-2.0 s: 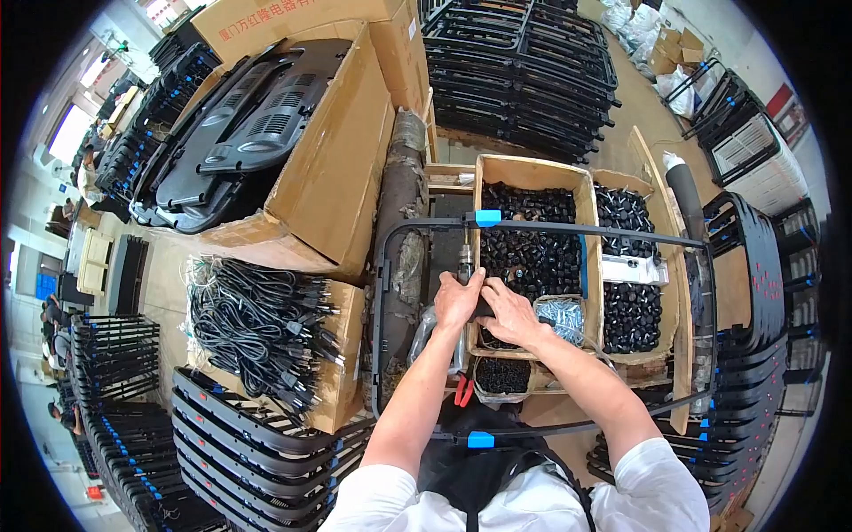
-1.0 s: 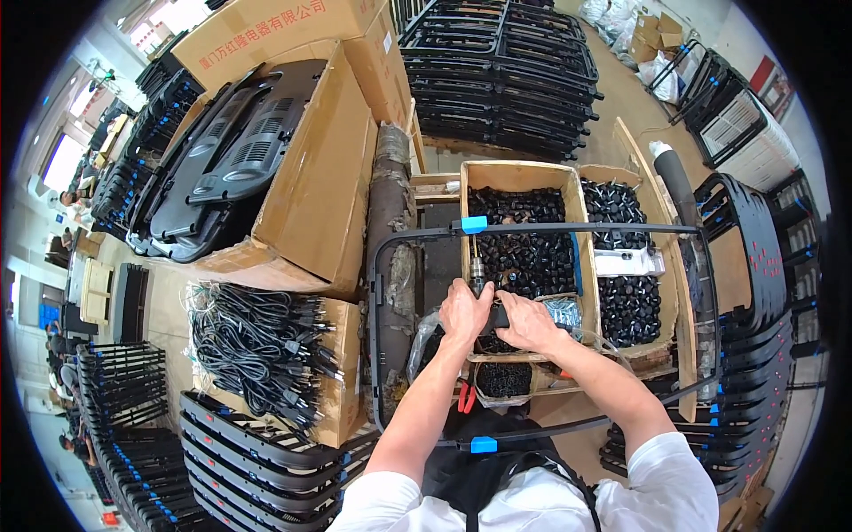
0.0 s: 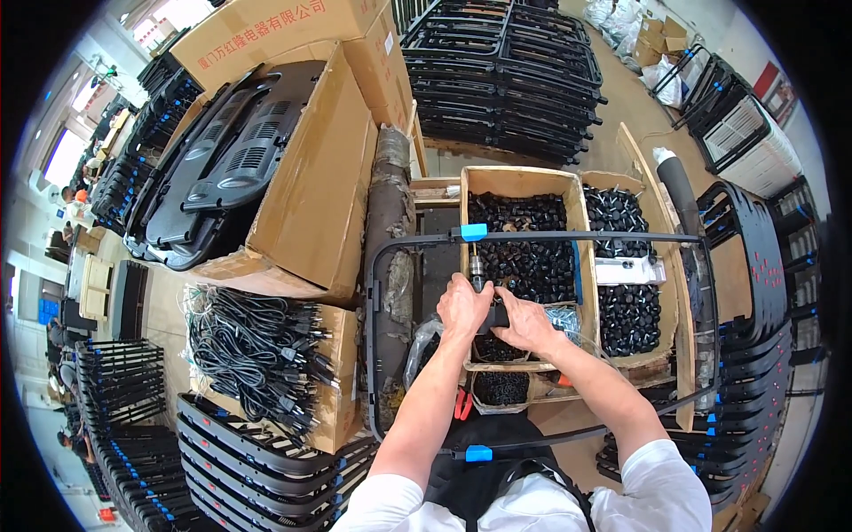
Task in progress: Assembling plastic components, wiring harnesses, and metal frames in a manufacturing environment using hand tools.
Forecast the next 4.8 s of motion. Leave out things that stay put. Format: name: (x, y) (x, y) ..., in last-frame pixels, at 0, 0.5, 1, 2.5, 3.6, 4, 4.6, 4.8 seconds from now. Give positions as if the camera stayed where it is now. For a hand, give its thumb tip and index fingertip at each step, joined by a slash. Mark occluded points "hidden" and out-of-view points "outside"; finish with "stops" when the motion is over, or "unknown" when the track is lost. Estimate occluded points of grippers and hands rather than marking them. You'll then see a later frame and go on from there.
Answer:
pneumatic drill: (481, 295) (480, 292) (482, 297) (462, 485) (458, 472) (459, 476) (473, 481) (474, 479)
left hand: (490, 285)/(463, 288) (490, 281)/(463, 284) (493, 286)/(466, 288) (466, 466)/(464, 470) (466, 456)/(454, 454) (466, 462)/(459, 459) (482, 466)/(476, 467) (482, 463)/(475, 465)
right hand: (498, 331)/(501, 287) (497, 327)/(493, 298) (498, 334)/(497, 303) (475, 503)/(478, 479) (472, 494)/(472, 479) (472, 498)/(474, 481) (488, 500)/(492, 479) (488, 499)/(495, 476)

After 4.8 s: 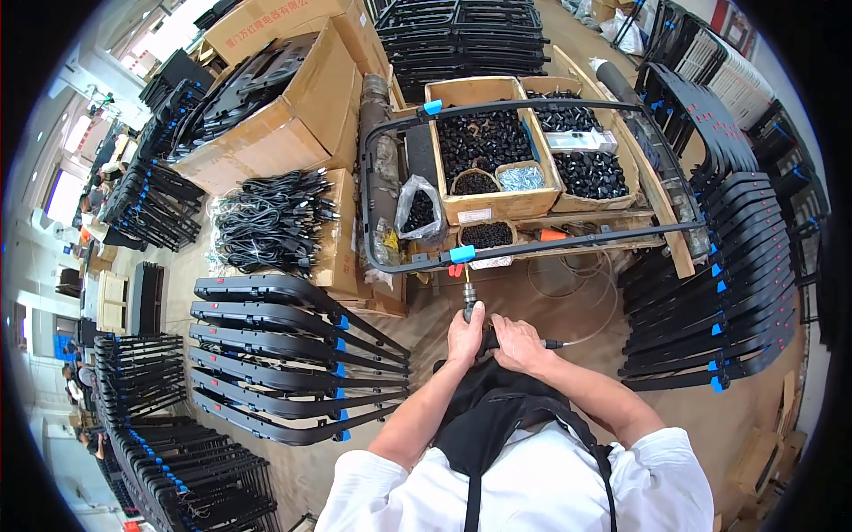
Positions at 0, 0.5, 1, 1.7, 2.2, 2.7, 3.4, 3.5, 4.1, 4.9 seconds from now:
pneumatic drill: (474, 318) (475, 312) (474, 305) (475, 319) (605, 280) (624, 237) stops
black knob screw: hidden hidden hidden hidden hidden hidden hidden hidden (627, 180) (699, 236)
left hand: (480, 304)/(477, 318) (482, 298)/(474, 310) (481, 293)/(469, 302) (483, 313)/(480, 326) (581, 250)/(576, 250) (581, 177)/(578, 166) (622, 107)/(618, 107) (625, 104)/(622, 104) (632, 108)/(635, 106) (633, 108)/(636, 106)
right hand: (496, 351)/(496, 318) (496, 347)/(500, 304) (495, 342)/(492, 316) (503, 353)/(494, 335) (597, 319)/(610, 293) (625, 263)/(631, 246) (591, 203)/(591, 205) (591, 204)/(591, 206) (629, 186)/(621, 179) (699, 242)/(700, 233)

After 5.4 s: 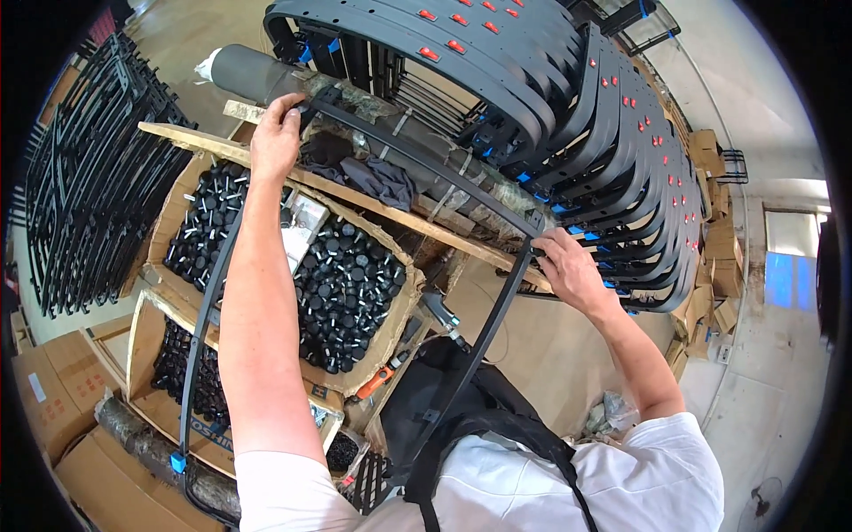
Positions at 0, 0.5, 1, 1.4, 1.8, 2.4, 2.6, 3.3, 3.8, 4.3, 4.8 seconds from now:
black knob screw: (293, 112) (299, 107) (299, 109) (287, 112) (299, 104) (305, 107) (306, 109) (309, 117) stops
left hand: (298, 105)/(301, 93) (305, 108)/(304, 98) (305, 108)/(304, 96) (302, 107)/(299, 94) (302, 106)/(302, 93) (310, 111)/(301, 87) (332, 104)/(293, 82) (254, 113)/(226, 116) (325, 109)/(312, 100) (212, 194)/(202, 184) (205, 185)/(201, 188)
right hand: (542, 261)/(538, 244) (535, 246)/(543, 231) (537, 254)/(556, 248) (534, 258)/(552, 241) (558, 261)/(564, 256) (537, 253)/(553, 245) (532, 246)/(550, 255) (531, 244)/(552, 258) (532, 242)/(552, 250) (535, 242)/(554, 247) (536, 235)/(556, 236)

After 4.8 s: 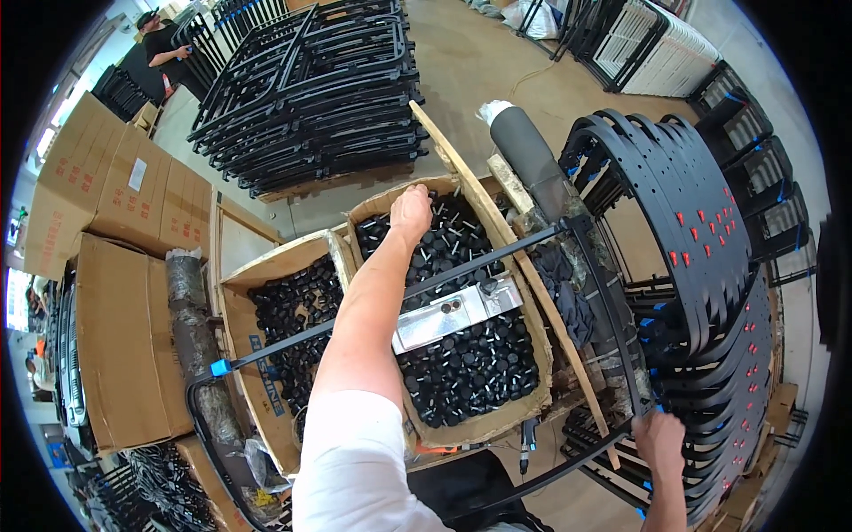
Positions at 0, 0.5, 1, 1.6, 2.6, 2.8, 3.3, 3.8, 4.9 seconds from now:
black knob screw: (423, 194) (342, 269) (376, 338) (396, 414) (358, 499) (374, 507) (420, 515) (455, 519) (470, 504)
black knob screw: hidden (438, 215) (419, 216) (368, 301) (355, 294) (352, 299) (343, 280) (355, 284) (350, 281)
left hand: (426, 200)/(419, 199) (352, 268)/(353, 261) (369, 333)/(380, 322) (378, 402)/(402, 391) (361, 506)/(362, 490) (377, 514)/(376, 496) (424, 524)/(418, 505) (455, 528)/(454, 512) (474, 518)/(473, 497)
right hand: (637, 416)/(648, 424) (450, 244)/(439, 225) (425, 229)/(420, 217) (371, 304)/(377, 298) (344, 295)/(359, 279) (350, 297)/(369, 288) (337, 282)/(342, 269) (357, 290)/(364, 279) (339, 282)/(369, 255)

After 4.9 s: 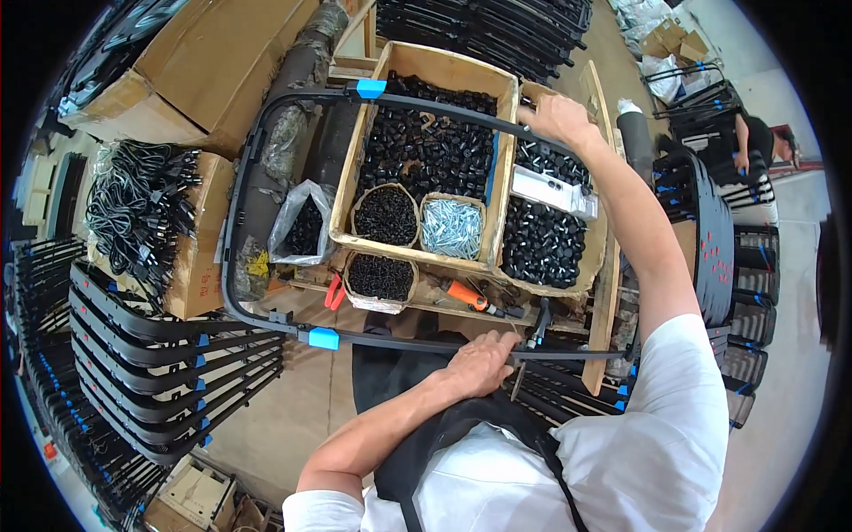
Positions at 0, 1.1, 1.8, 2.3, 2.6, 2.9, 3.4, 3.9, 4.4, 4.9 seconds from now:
black power cord: hidden hidden hidden hidden hidden hidden (132, 169) (111, 172) (30, 232) (358, 303)
left hand: (510, 366)/(518, 342) (511, 366)/(519, 358) (506, 367)/(520, 356) (511, 366)/(512, 344) (515, 364)/(523, 348) (487, 345)/(516, 311) (135, 169)/(139, 168) (99, 155)/(116, 157) unknown
right hand: (526, 109)/(548, 114) (554, 131)/(555, 128) (545, 122)/(546, 123) (541, 128)/(543, 123) (532, 129)/(540, 119) (526, 166)/(532, 152) (517, 334)/(537, 342) (527, 367)/(534, 353) (534, 361)/(537, 353) (529, 365)/(532, 363)

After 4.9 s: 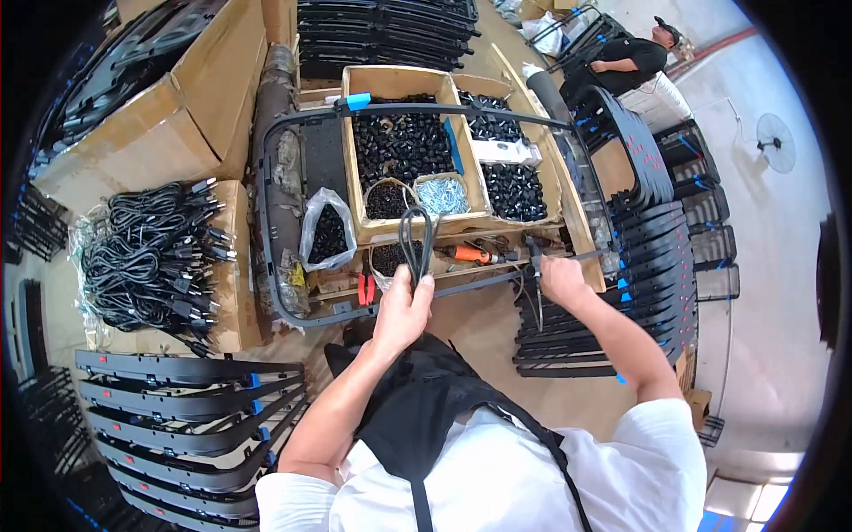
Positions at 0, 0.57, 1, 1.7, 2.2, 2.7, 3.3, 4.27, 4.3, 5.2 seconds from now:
black power cord: (415, 259) (425, 263) (433, 264) (463, 302) (515, 324) (474, 350) (407, 365) (377, 361) (378, 360) (370, 365)
left hand: (429, 278)/(420, 287) (434, 286)/(420, 294) (438, 279)/(439, 294) (463, 342)/(447, 353) (416, 337)/(395, 308) (408, 340)/(417, 316) (354, 349)/(364, 340) (334, 326)/(346, 326) (335, 326)/(347, 326) (334, 332)/(343, 333)
right hand: (547, 278)/(547, 277) (521, 276)/(530, 264) (466, 205)/(454, 217) (540, 154)/(529, 160) (525, 314)/(511, 340) (485, 354)/(476, 366) (417, 369)/(418, 372) (386, 368)/(388, 372) (387, 369)/(389, 373) (379, 376)/(380, 384)

